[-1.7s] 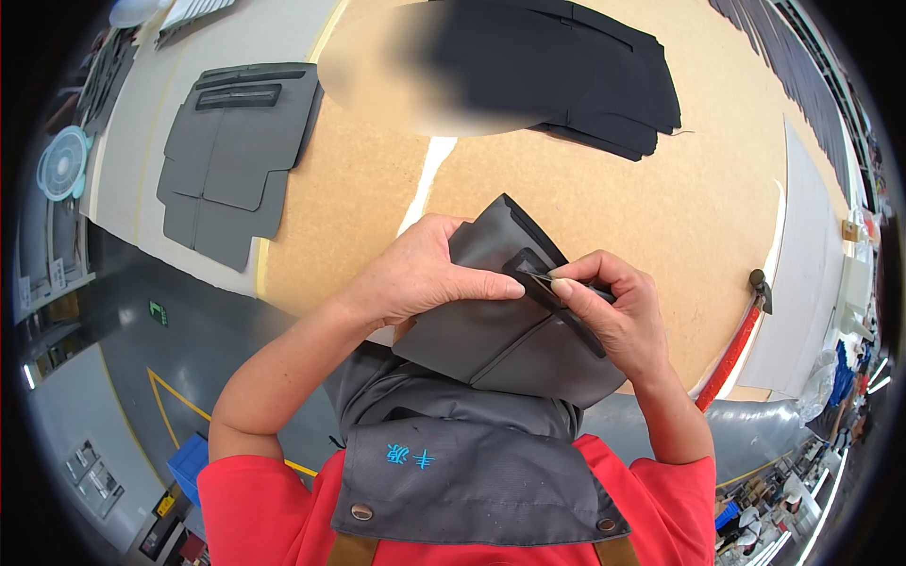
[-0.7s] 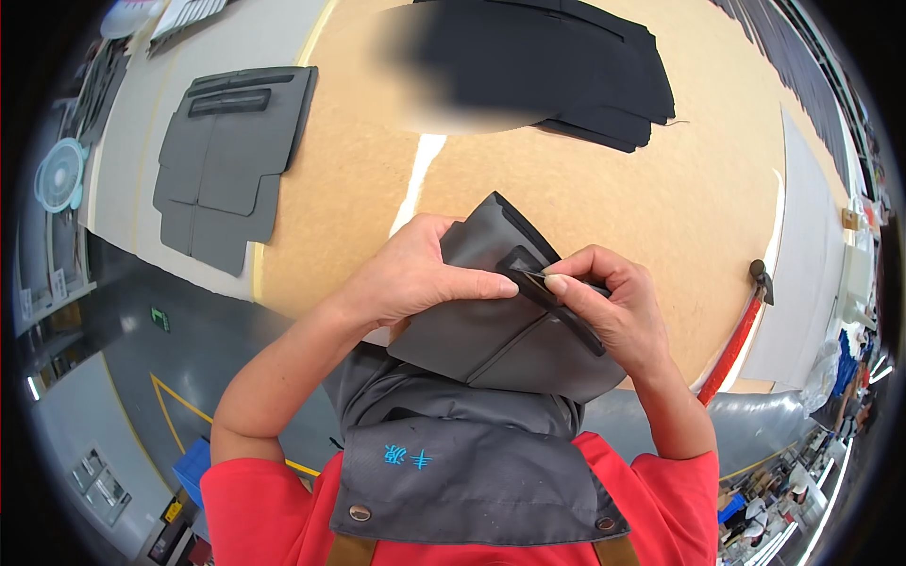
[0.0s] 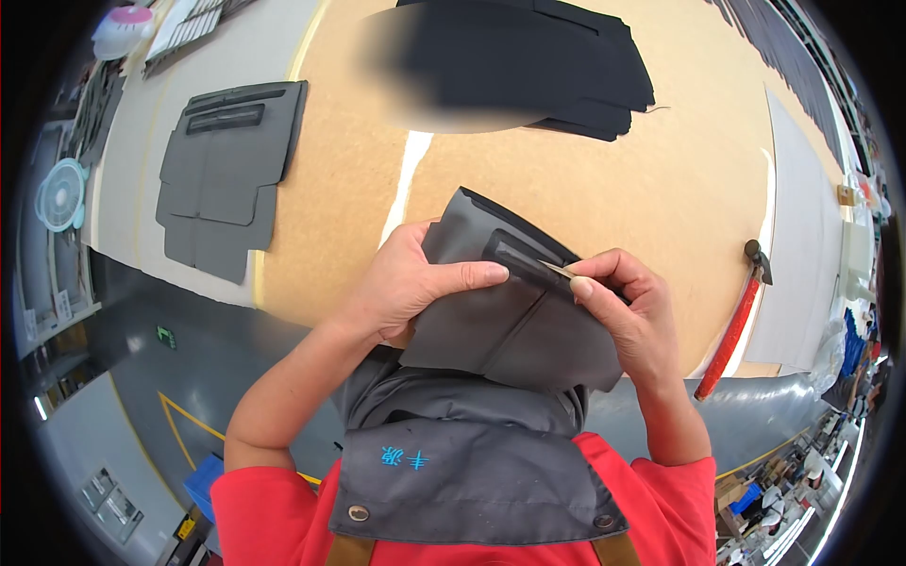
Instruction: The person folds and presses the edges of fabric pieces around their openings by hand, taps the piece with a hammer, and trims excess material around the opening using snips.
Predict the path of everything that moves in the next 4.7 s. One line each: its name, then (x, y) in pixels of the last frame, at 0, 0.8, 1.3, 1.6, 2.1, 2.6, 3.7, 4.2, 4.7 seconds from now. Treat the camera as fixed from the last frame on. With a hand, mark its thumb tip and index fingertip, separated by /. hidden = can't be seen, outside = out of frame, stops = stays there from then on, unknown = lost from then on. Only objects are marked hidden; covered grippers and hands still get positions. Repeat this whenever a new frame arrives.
gray fabric panel with slit opening: (521, 311) (536, 298) stops
metal thread snips: (583, 283) (538, 282) (534, 274) (536, 283) (533, 288) (531, 287) (520, 283) stops
left hand: (502, 268)/(495, 242) (463, 250)/(472, 248) (457, 247)/(486, 261) (470, 254)/(469, 250) (473, 263)/(482, 258) (473, 266)/(484, 261) (470, 276)/(479, 273) stops
right hand: (574, 280)/(572, 277) (552, 291)/(533, 278) (549, 283)/(532, 275) (550, 290)/(531, 283) (547, 291)/(533, 294) (545, 292)/(533, 294) (532, 286)/(526, 288) stops

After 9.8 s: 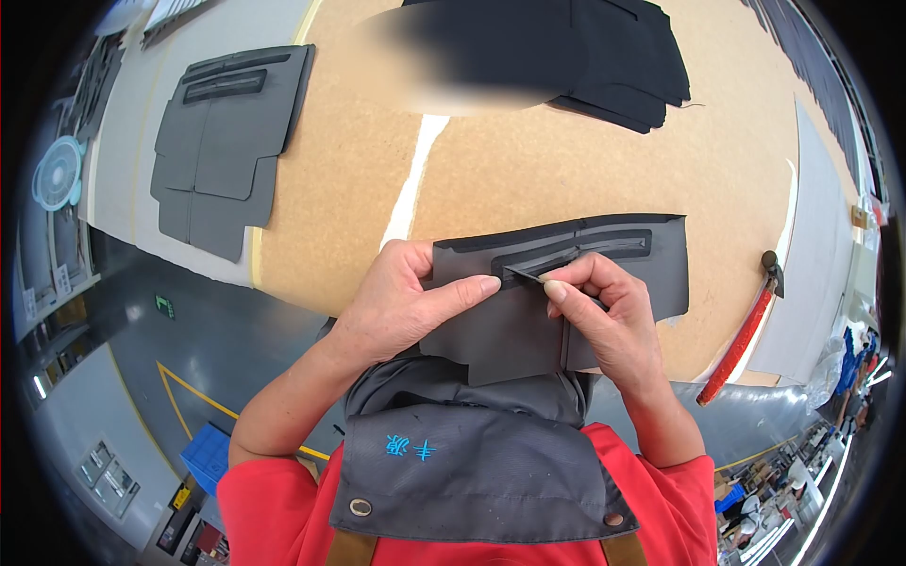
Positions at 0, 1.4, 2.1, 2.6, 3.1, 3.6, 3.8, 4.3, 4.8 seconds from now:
gray fabric panel with slit opening: (563, 294) (538, 282) (533, 316) (545, 297) stops
metal thread snips: (545, 282) (744, 246) stops
left hand: (492, 282)/(493, 282) (434, 253)/(439, 216) (451, 227)/(480, 213) (430, 243)/(410, 200) (472, 236)/(458, 230) (459, 232)/(452, 231) (461, 230)/(449, 231) (455, 217)/(439, 203) (460, 218)/(443, 205)
right hand: (550, 286)/(548, 286) (653, 238)/(633, 231) (666, 285)/(644, 261) (695, 276)/(702, 255) (645, 273)/(652, 258) (645, 272)/(653, 258) (645, 273)/(652, 259) (666, 277)/(664, 260) (639, 269)/(643, 267)

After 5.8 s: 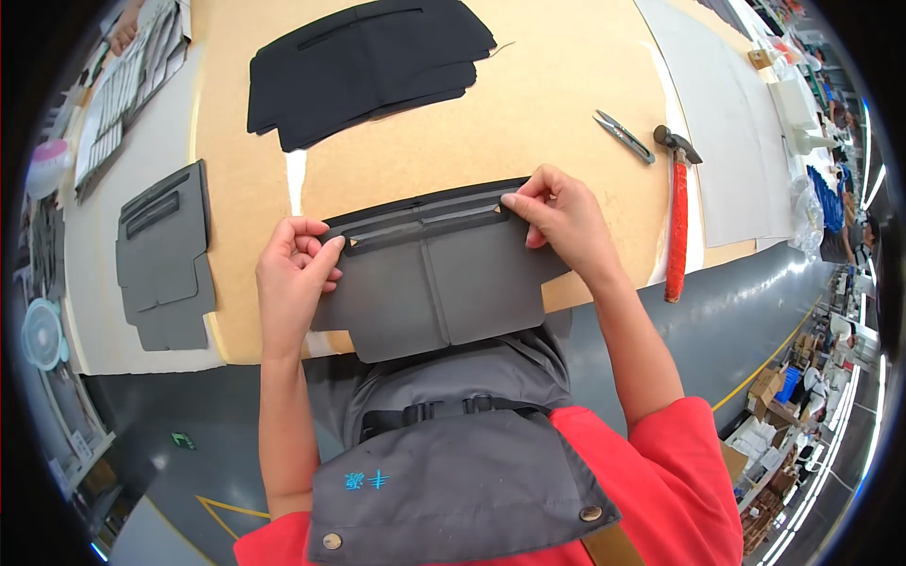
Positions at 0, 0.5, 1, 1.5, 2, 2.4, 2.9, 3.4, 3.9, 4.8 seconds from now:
gray fabric panel with slit opening: (433, 272) (434, 273) (428, 279) (423, 282) (395, 281) (398, 281) (396, 275) (394, 275) (396, 272) (402, 286)
left hand: (338, 238)/(326, 232) (342, 239)/(326, 229) (337, 239)/(324, 231) (332, 243)/(304, 225) (354, 261)/(333, 213) (337, 279)/(338, 252) (341, 281)/(346, 246) (340, 289)/(346, 247) (335, 290)/(350, 244) (308, 291)/(341, 251)
right hand: (510, 197)/(525, 207) (509, 206)/(526, 211) (506, 194)/(516, 201) (407, 222)/(420, 203) (393, 214)/(398, 184) (390, 248)/(390, 234) (382, 246)/(371, 232) (393, 248)/(360, 236) (402, 258)/(364, 234) (396, 269)/(353, 248)

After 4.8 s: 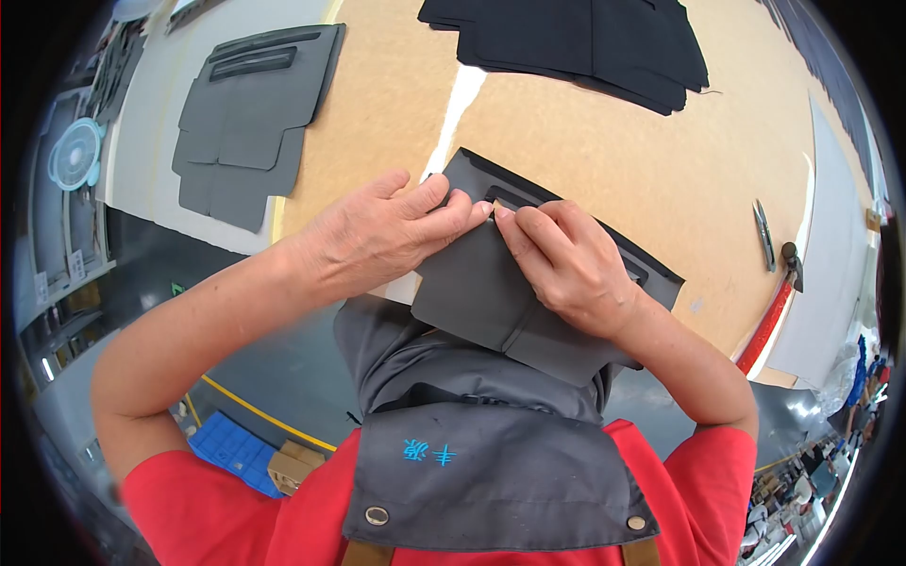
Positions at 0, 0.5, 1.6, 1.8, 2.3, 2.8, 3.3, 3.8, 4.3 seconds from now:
gray fabric panel with slit opening: (538, 276) (527, 275) (521, 276) stops
left hand: (421, 226)/(485, 203) (421, 239)/(471, 199) (452, 256)/(490, 211) (455, 259)/(491, 212) (459, 267)/(497, 223) (472, 272)/(509, 228) (482, 288)/(519, 242) (494, 293)/(530, 253) (498, 300)/(536, 261)
right hand: (535, 253)/(506, 209) (519, 247)/(491, 203) (543, 251)/(534, 225) (544, 249)/(531, 223) (558, 265)/(536, 233) (564, 267)/(547, 241) (568, 269)/(561, 245) (576, 291)/(556, 252) (579, 293)/(562, 260)

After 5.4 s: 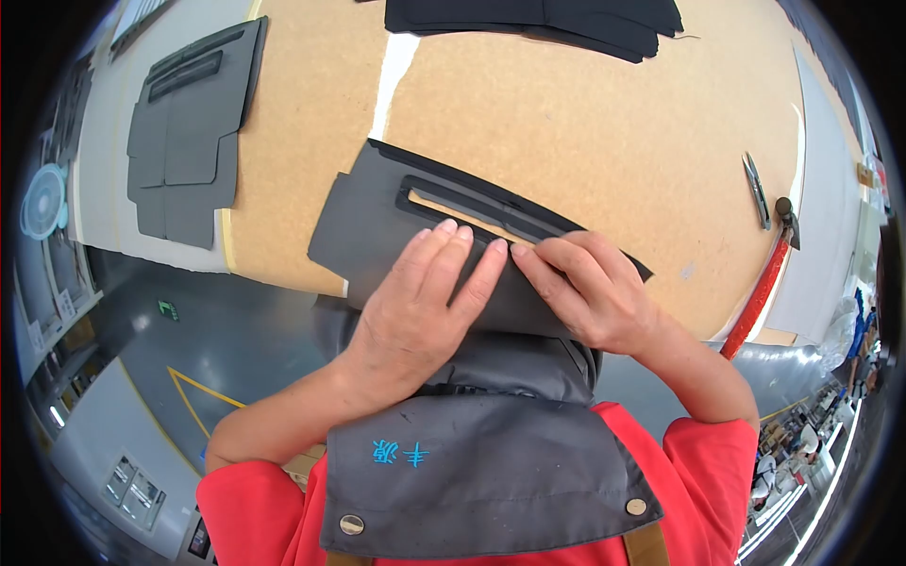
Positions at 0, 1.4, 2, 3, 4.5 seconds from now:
gray fabric panel with slit opening: (478, 258) (460, 254) (451, 236) (440, 236) (446, 240)
left hand: (456, 286)/(497, 244) (436, 279)/(493, 233) (460, 273)/(499, 218) (464, 265)/(507, 210) (494, 273)/(531, 219)
right hand: (551, 280)/(534, 248) (554, 272)/(530, 238) (557, 247)/(548, 227) (565, 240)/(549, 214) (572, 253)/(562, 232)

